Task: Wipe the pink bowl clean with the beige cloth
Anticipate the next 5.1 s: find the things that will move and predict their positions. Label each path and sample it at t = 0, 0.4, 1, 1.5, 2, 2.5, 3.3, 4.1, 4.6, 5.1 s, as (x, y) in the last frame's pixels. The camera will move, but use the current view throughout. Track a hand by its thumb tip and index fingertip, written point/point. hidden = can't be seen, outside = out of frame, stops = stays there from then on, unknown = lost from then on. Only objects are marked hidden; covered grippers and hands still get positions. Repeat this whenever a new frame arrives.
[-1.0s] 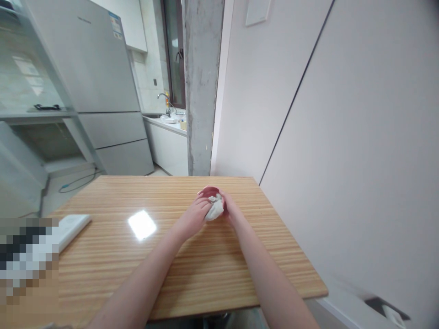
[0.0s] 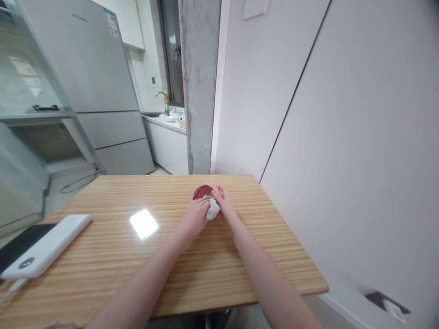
pink bowl: (206, 198) (204, 200) (206, 198) (203, 198) (204, 201) (205, 199) (207, 205) (213, 200) (214, 202) (212, 204)
beige cloth: (212, 207) (211, 209) (210, 209) (208, 208) (209, 211) (207, 207) (203, 200) (206, 196) stops
left hand: (209, 213)/(215, 210) (208, 213)/(213, 206) (206, 213)/(212, 211) (204, 211)/(211, 207) (206, 215)/(212, 207) (205, 213)/(211, 206) (194, 203)/(202, 191) (206, 210)/(213, 204) (211, 213)/(217, 205) (209, 209)/(210, 209)

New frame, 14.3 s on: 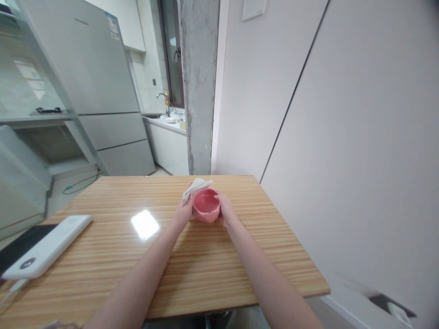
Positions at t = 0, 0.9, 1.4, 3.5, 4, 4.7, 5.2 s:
pink bowl: (206, 206) (216, 200) (214, 202) (201, 199) (211, 200) (204, 199) (210, 202)
beige cloth: hidden (209, 194) (208, 194) (187, 188) (196, 190) (190, 189) (195, 192)

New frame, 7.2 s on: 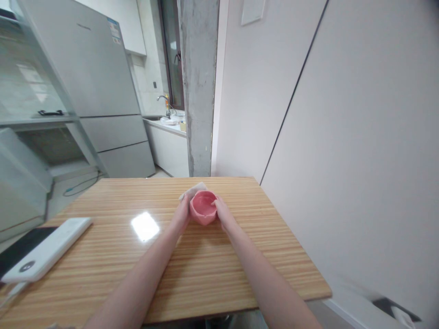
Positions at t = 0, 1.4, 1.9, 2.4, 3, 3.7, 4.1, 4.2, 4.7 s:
pink bowl: (204, 207) (206, 202) (211, 203) (208, 206) (209, 202) (228, 193) (251, 194) stops
beige cloth: hidden (193, 211) (201, 215) (193, 216) (199, 214) (198, 211) stops
right hand: (213, 203)/(209, 197) (213, 195)/(214, 196) (220, 195)/(218, 195) (214, 197)/(212, 196) (218, 196)/(218, 195) (235, 194)/(236, 189) (256, 192)/(262, 192) (256, 193)/(261, 192) (260, 194)/(258, 193)

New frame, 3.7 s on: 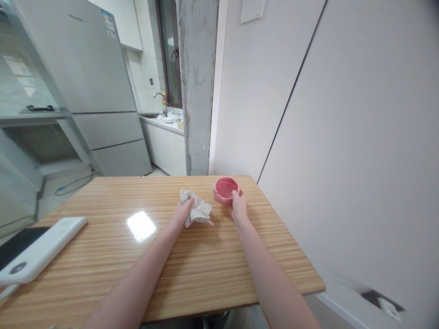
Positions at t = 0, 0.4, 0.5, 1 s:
pink bowl: (226, 191) (249, 192) stops
right hand: (233, 192)/(234, 188) (254, 191)/(260, 190) (253, 191)/(259, 191) (258, 193)/(256, 191)

